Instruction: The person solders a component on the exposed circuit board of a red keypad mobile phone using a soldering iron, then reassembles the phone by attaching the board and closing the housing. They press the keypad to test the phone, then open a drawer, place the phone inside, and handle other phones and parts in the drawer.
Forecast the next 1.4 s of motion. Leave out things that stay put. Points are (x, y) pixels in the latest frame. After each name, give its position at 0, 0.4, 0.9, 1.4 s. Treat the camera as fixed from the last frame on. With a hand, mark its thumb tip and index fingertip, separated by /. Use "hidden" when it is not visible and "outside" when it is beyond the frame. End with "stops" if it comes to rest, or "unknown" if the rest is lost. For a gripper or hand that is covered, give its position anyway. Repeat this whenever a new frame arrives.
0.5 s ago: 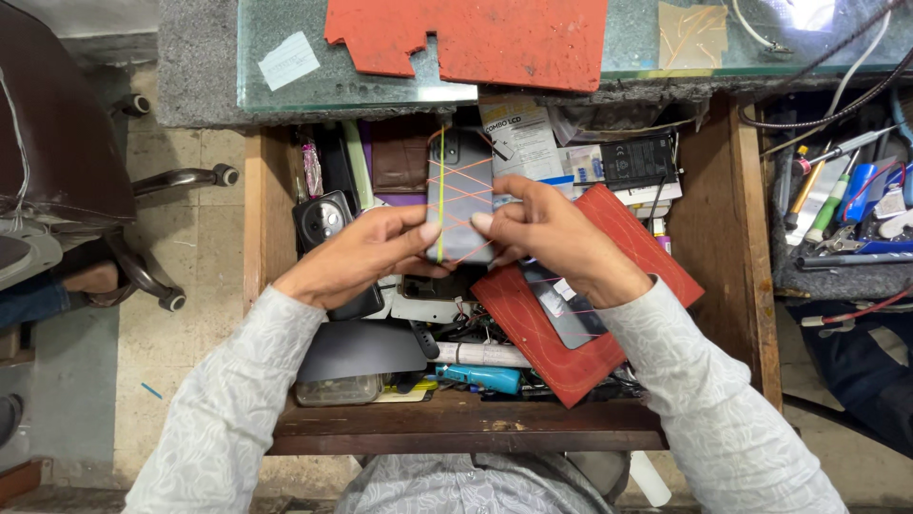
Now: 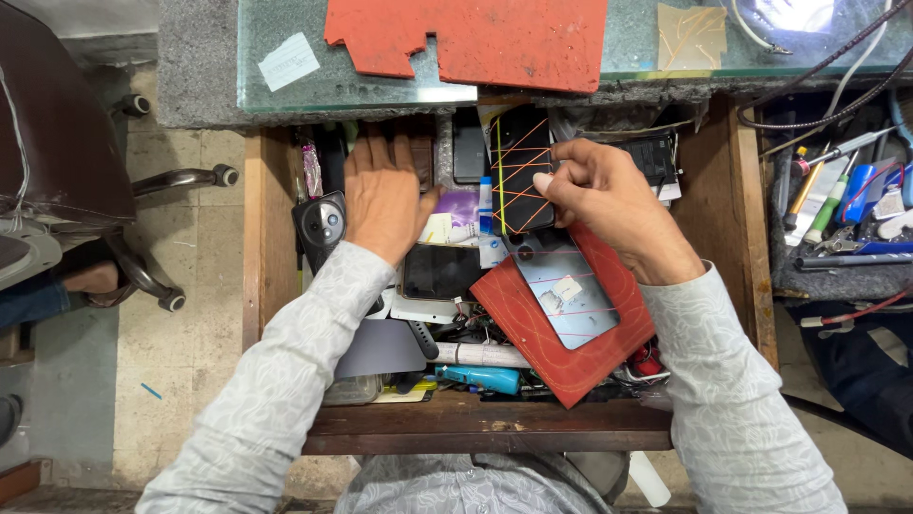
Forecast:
left hand: (437, 192)/(397, 136) (424, 187)/(400, 125) (402, 175)/(390, 141) (424, 183)/(405, 127)

